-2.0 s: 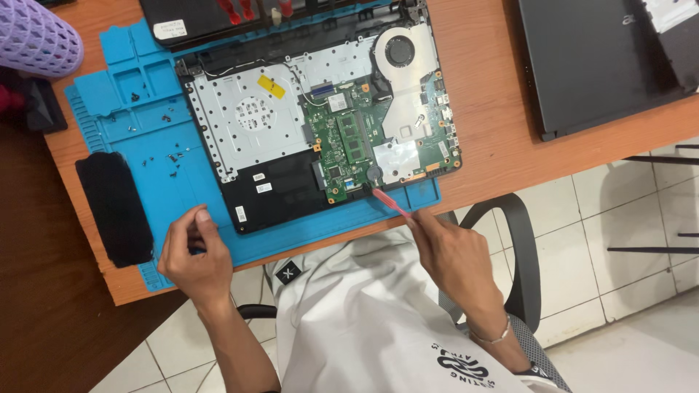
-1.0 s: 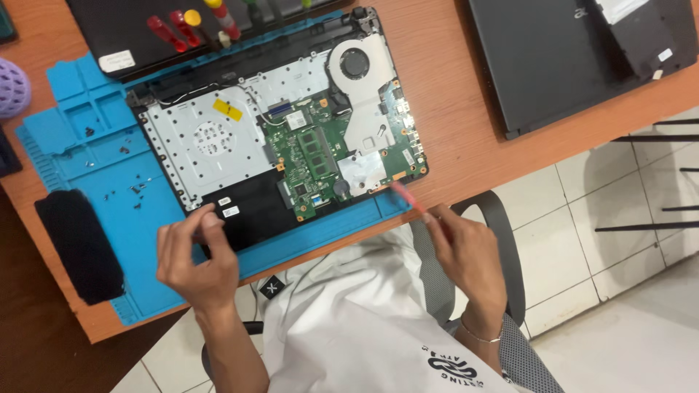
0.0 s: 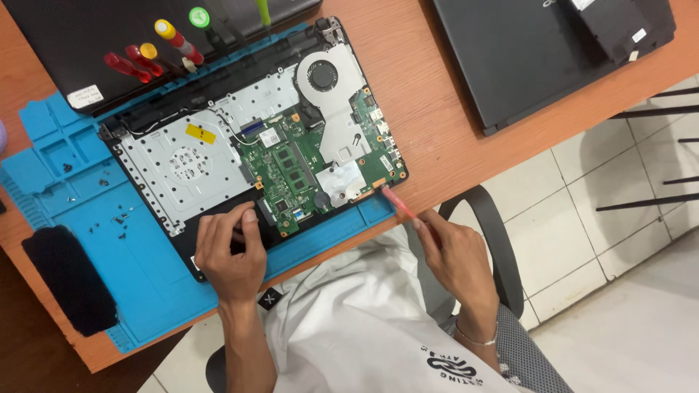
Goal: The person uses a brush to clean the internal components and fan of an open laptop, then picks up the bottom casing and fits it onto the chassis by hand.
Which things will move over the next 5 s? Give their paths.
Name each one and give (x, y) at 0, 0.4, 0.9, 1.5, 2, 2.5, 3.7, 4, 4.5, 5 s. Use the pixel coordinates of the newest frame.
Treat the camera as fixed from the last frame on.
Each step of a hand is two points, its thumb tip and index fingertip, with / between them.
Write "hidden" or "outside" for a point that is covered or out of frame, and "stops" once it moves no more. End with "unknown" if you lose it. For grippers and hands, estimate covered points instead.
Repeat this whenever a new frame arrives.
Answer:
pink toothbrush: (407, 212) (426, 199) (433, 191) (427, 186) (391, 191) (375, 197) (368, 182) (353, 194) (341, 184) (349, 175)
right hand: (416, 224)/(419, 223) (433, 209)/(434, 212) (439, 200)/(439, 203) (434, 196)/(435, 208) (402, 203)/(404, 205) (386, 208)/(389, 210) (379, 193)/(388, 195) (366, 206)/(373, 205) (351, 195)/(363, 201) (360, 185)/(369, 186)

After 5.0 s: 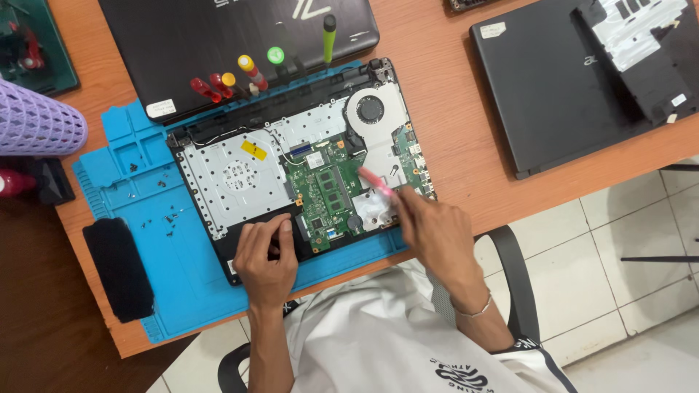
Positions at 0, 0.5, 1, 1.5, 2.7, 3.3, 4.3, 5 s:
pink toothbrush: (388, 191) (398, 170) (411, 156) (373, 162) (379, 153) (357, 158) (327, 160) (320, 187)
right hand: (398, 202)/(405, 204) (407, 181)/(416, 186) (414, 164)/(428, 176) (385, 172)/(397, 177) (389, 161)/(404, 167) (369, 168)/(383, 171) (339, 168)/(352, 168) (330, 193)/(345, 193)

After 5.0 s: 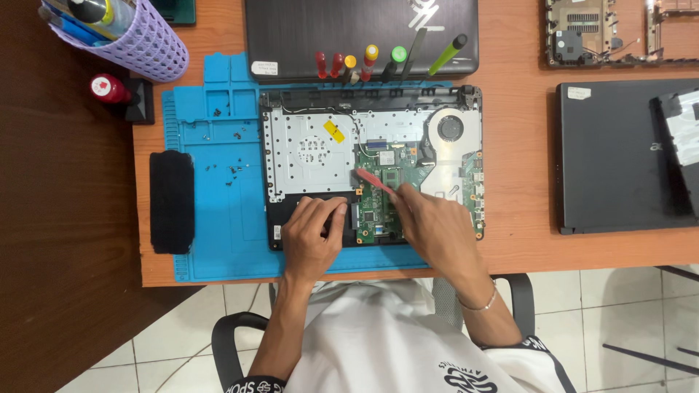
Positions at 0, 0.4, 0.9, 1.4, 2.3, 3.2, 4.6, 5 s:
pink toothbrush: (386, 189) (381, 185) (380, 219) (376, 233) (352, 222) (325, 258) (317, 273) (324, 266)
left hand: (343, 205)/(342, 202) (342, 205)/(341, 203) (331, 204)/(331, 199) (315, 204)/(317, 200) (264, 223)/(268, 218) (250, 228)/(255, 222) (223, 229)/(230, 224) (224, 230)/(232, 225)
right hand: (395, 199)/(407, 203) (389, 192)/(405, 198) (392, 226)/(400, 225) (387, 238)/(400, 238) (367, 238)/(373, 233) (344, 270)/(347, 264) (329, 284)/(342, 284) (334, 279)/(347, 280)

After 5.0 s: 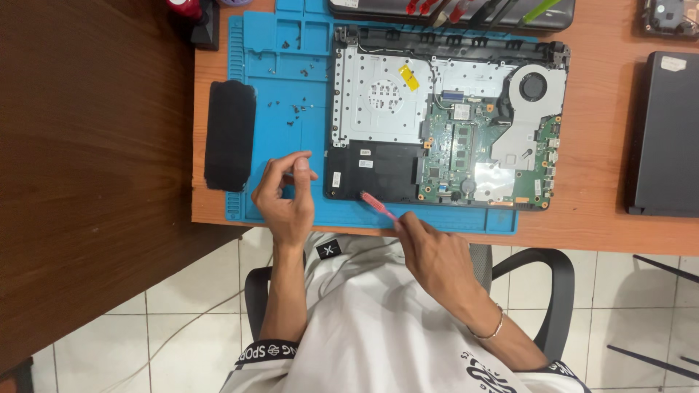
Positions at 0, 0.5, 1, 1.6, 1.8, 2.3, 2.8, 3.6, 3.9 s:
pink toothbrush: (389, 215) (379, 219) (374, 222) (375, 208) (389, 180) (361, 204) (374, 199) (379, 206) (374, 208)
right hand: (399, 229)/(411, 233) (387, 229)/(398, 232) (386, 232)/(395, 237) (385, 216)/(398, 222) (397, 190)/(412, 198) (371, 211)/(384, 212) (385, 210)/(399, 212) (390, 216)/(403, 218) (385, 218)/(400, 219)

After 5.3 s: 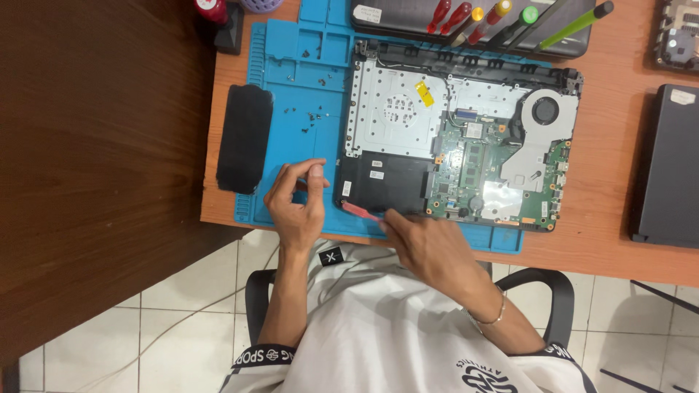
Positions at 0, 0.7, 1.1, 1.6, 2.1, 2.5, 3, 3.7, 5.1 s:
pink toothbrush: (374, 218) (372, 208) (370, 190) (367, 208) (389, 185) (366, 187) (393, 178) (370, 188) (433, 135)
left hand: (318, 166)/(322, 162) (319, 167)/(323, 162) (318, 167)/(322, 163) (317, 167)/(322, 162) (317, 167)/(322, 164) (318, 164)/(323, 161) (320, 166)/(324, 162) (319, 164)/(324, 161) (354, 140)/(359, 134)
right hand: (384, 226)/(397, 228) (383, 216)/(394, 214) (378, 198)/(393, 199) (377, 214)/(394, 219) (398, 197)/(413, 199) (374, 197)/(390, 200) (400, 191)/(414, 194) (377, 198)/(391, 200) (443, 154)/(435, 153)

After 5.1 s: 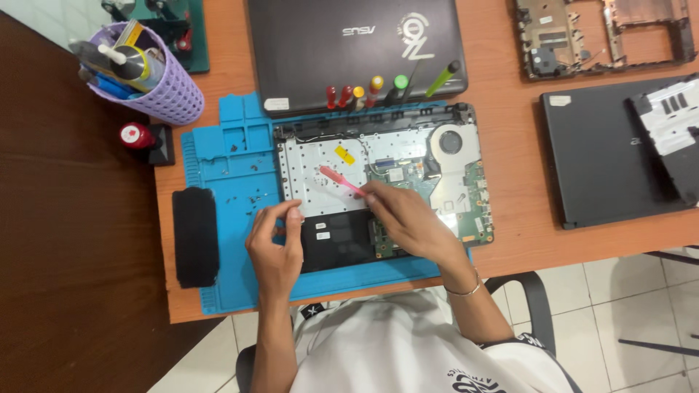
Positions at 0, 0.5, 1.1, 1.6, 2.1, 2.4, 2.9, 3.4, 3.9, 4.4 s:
pink toothbrush: (351, 187) (317, 185) (165, 197) (37, 112) (117, 123) (120, 129) (93, 89) (93, 89) hidden hidden
left hand: (294, 209)/(298, 202) (303, 170)/(293, 151) (156, 183)/(142, 165) (58, 101)/(35, 82) (136, 112)/(119, 97) (136, 118)/(118, 104) (178, 141)/(184, 152) (295, 137)/(300, 137) (455, 159)/(450, 169) (575, 182)/(571, 178)
right hand: (369, 197)/(366, 197) (342, 194)/(336, 184) (272, 152)/(259, 125) (233, 111)/(228, 81) (231, 108)/(227, 76) (230, 112)/(225, 77) (256, 108)/(247, 84) (387, 119)/(382, 120) (545, 173)/(536, 168) (647, 208)/(651, 204)

